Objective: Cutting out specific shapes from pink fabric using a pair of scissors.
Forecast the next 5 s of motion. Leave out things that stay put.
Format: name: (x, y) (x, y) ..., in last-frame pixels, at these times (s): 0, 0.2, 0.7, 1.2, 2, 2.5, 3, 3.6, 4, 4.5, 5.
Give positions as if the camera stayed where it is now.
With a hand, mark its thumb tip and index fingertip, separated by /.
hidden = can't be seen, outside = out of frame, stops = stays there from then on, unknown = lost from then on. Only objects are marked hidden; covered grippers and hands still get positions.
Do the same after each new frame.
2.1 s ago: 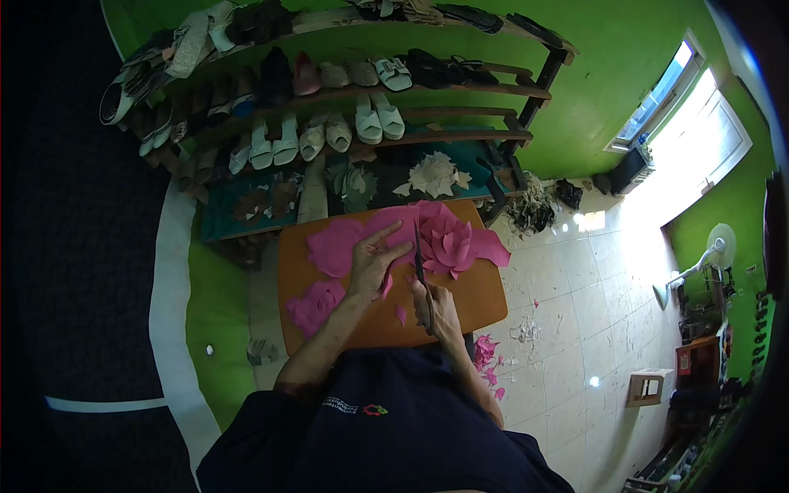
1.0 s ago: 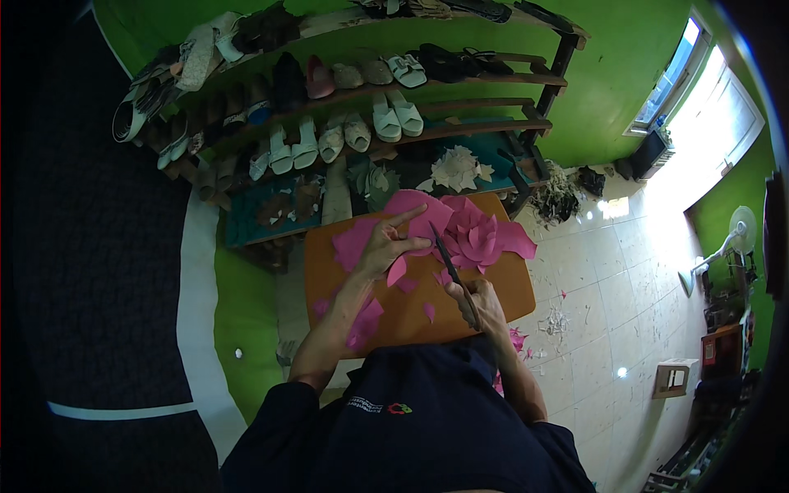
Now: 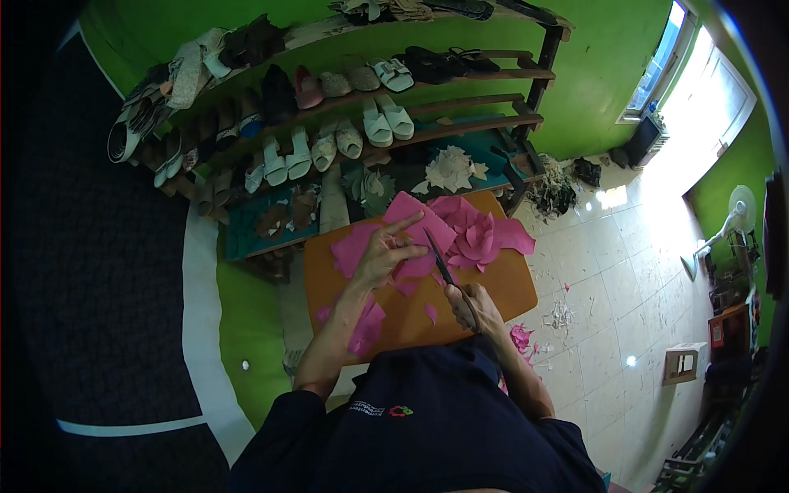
small pink fabric piece: (419, 230) (419, 230) (426, 236) (425, 236) (420, 230) (423, 239) (425, 240) (430, 245) (427, 239) (420, 252) (420, 252)
left hand: (423, 256)/(423, 216) (423, 252)/(422, 216) (427, 251)/(421, 217) (431, 248)/(419, 217) (424, 236)/(420, 218) (432, 247)/(431, 223) (433, 247)/(434, 224) (440, 258)/(441, 235) (420, 248)/(425, 234) (413, 258)/(427, 245) (412, 258)/(425, 247)

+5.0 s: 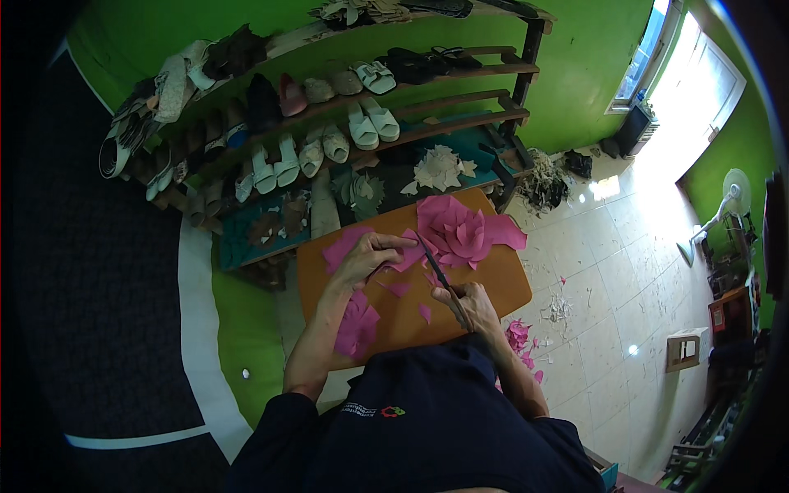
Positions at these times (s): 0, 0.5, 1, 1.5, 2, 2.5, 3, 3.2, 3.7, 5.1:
small pink fabric piece: (407, 251) (413, 257) (397, 239) (403, 229) (405, 229) (405, 228) (408, 227) (411, 230) (413, 232) (417, 245)
left hand: (399, 258)/(412, 246) (404, 266)/(417, 253) (388, 239)/(384, 228) (407, 249)/(406, 223) (410, 252)/(412, 223) (409, 250)/(410, 222) (409, 251)/(413, 220) (411, 256)/(415, 221) (410, 249)/(413, 219) (411, 256)/(418, 224)

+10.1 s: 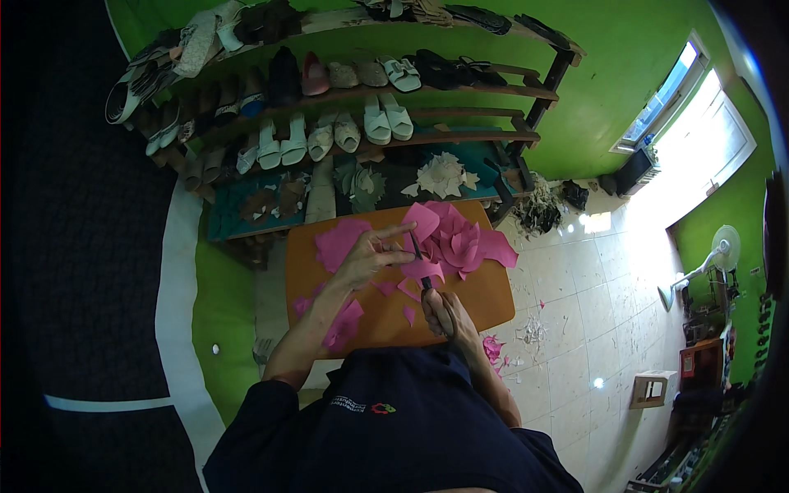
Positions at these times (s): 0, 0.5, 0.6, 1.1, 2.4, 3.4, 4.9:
small pink fabric piece: (417, 238) (413, 237) (414, 237) (413, 238) (407, 236) (400, 243) (413, 269)
left hand: (410, 261)/(416, 229) (410, 260)/(411, 228) (410, 257)/(410, 227) (409, 260)/(412, 228) (409, 256)/(402, 227) (405, 257)/(398, 228) (420, 277)/(411, 252)

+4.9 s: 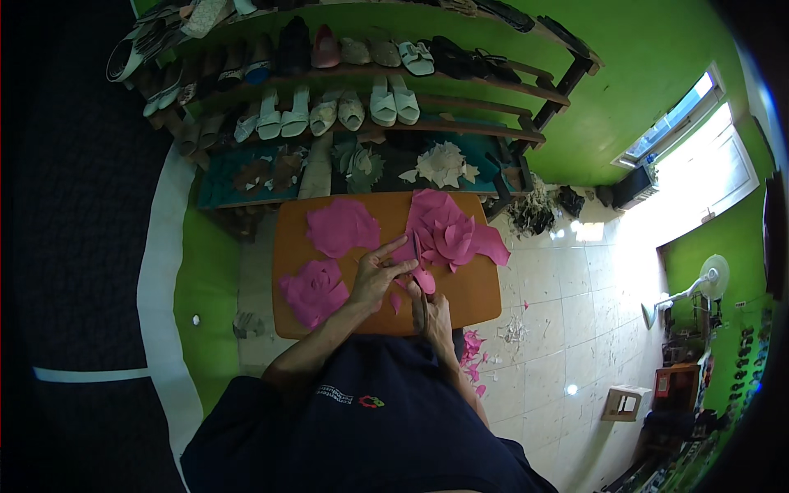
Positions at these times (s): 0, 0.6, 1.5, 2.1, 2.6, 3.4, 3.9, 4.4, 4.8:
dark metal scissors: (422, 281) (404, 310) (459, 344) (486, 348) (501, 377) (504, 373) (473, 353) (449, 343) (438, 334)
small pink fabric piece: (407, 256) (368, 259) (339, 266) (339, 266) (339, 266) (339, 266) (340, 272) (329, 282) (320, 287)
bunch of pink fabric offcuts: (396, 277) (396, 277) (410, 285) (445, 301) (446, 356) stops
left hand: (414, 266)/(406, 239) (359, 252)/(348, 223) (419, 299)/(410, 273) (451, 324)/(453, 305) (462, 351)/(467, 328) (433, 335)/(432, 327) (339, 292)/(328, 280) (324, 302)/(319, 292) (331, 333)/(324, 294)
right hand: (411, 285)/(414, 309) (399, 321)/(416, 332) (451, 346)/(451, 372) (479, 350)/(475, 368) (496, 379)/(491, 401) (497, 377)/(498, 397) (466, 358)/(469, 379) (440, 346)/(443, 368) (429, 336)/(431, 360)

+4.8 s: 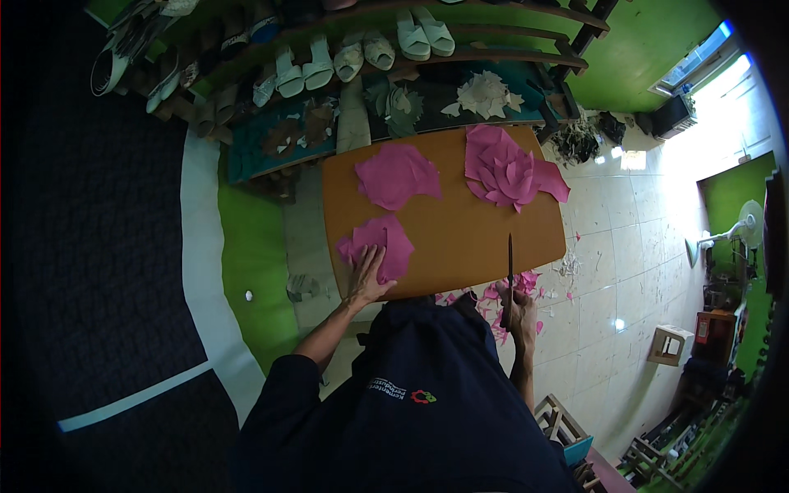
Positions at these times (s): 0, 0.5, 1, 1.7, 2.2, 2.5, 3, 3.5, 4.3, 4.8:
dark metal scissors: (510, 281) (508, 278) (511, 280) (527, 283) (529, 267) (529, 251) (515, 223) (542, 199) (528, 240) (533, 234)
large pink fabric sheet: (396, 175) (396, 175) (365, 176) (392, 175) (392, 173) (405, 180) (487, 243) (506, 198) (507, 175) (515, 181)
left hand: (395, 287)/(383, 248) (389, 271)/(384, 253) (339, 183)/(322, 179) (372, 182)/(349, 165) (361, 176)/(359, 177) (398, 210)/(397, 214) (460, 259)/(463, 251) (480, 219)/(472, 198) (494, 186)/(480, 173) (503, 194)/(489, 176)
right hand: (503, 284)/(505, 309) (502, 282)/(503, 303) (503, 285)/(507, 308) (523, 286)/(519, 310) (523, 272)/(524, 296) (523, 256)/(528, 276) (497, 242)/(495, 238) (527, 217)/(524, 211) (525, 256)/(523, 262) (529, 251)/(530, 259)

